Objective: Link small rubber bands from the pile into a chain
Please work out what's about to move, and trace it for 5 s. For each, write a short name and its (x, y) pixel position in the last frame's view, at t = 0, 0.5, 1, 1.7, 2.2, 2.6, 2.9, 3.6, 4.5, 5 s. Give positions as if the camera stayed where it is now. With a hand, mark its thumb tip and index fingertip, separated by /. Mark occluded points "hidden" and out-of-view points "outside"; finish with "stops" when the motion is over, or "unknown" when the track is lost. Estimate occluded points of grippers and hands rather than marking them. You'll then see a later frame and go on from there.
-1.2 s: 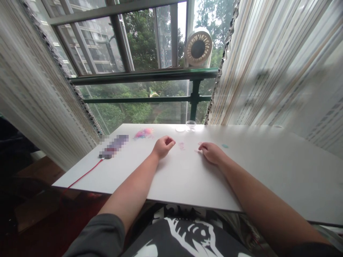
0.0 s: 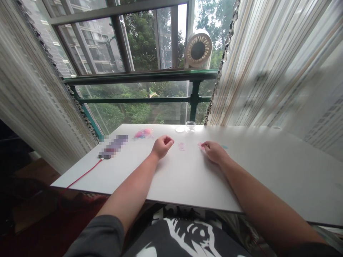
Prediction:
small pink rubber band: hidden hidden hidden hidden hidden hidden hidden (151, 143) (184, 149) (192, 156)
left hand: (174, 142)/(172, 143) (172, 146)/(172, 146) (150, 146)/(152, 140) (159, 149)/(161, 143) (162, 148)/(163, 141) (156, 143)/(155, 138) (156, 142)/(154, 139) (152, 143)/(151, 144) (183, 150)/(183, 148) (190, 157)/(190, 157)
right hand: (204, 146)/(201, 147) (202, 148)/(199, 149) (199, 151)/(198, 153) (199, 151)/(198, 154) (199, 151)/(197, 153) (198, 153)/(197, 155) (198, 152)/(197, 155) (198, 153)/(197, 155) (192, 155)/(192, 157) (194, 159)/(193, 158)

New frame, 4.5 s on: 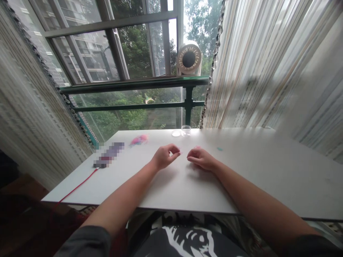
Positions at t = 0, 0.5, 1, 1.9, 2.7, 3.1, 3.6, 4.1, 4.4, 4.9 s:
small pink rubber band: (180, 153) (189, 160) stops
left hand: (180, 154)/(179, 153) (187, 161)/(187, 161) stops

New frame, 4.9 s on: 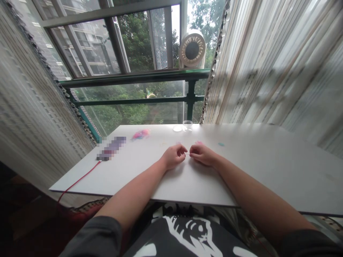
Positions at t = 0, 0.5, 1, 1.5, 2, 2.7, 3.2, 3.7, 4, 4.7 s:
small pink rubber band: (189, 155) (189, 156) (189, 156) (189, 157) (189, 155) (203, 146) (201, 147) hidden hidden hidden
left hand: (185, 156)/(187, 153) (188, 157)/(187, 155) (188, 157)/(187, 156) (187, 157)/(187, 157) (186, 156)/(186, 156) (178, 148)/(178, 148) (178, 148)/(178, 148) (175, 150)/(175, 150) (158, 145)/(153, 141) (154, 142)/(150, 140)
right hand: (191, 156)/(192, 156) (190, 157)/(191, 157) (190, 157)/(191, 157) (190, 157)/(191, 157) (190, 156)/(191, 156) (205, 145)/(204, 146) (205, 146)/(203, 147) (195, 149)/(196, 153) (192, 153)/(193, 156) (192, 153)/(192, 156)

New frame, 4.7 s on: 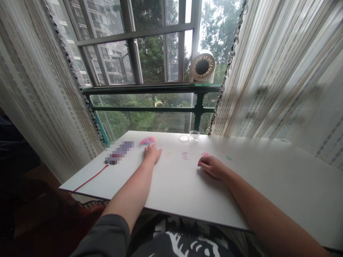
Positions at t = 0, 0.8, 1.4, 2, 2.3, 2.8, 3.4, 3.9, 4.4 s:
small pale rubber band: hidden (159, 150) (160, 153) (185, 160) (186, 160) (192, 163) (194, 166) stops
left hand: (161, 150)/(157, 147) (158, 151)/(158, 149) (158, 155)/(158, 154) (185, 160)/(185, 160) (185, 160)/(185, 161) (190, 163)/(190, 164) (193, 167)/(192, 167) stops

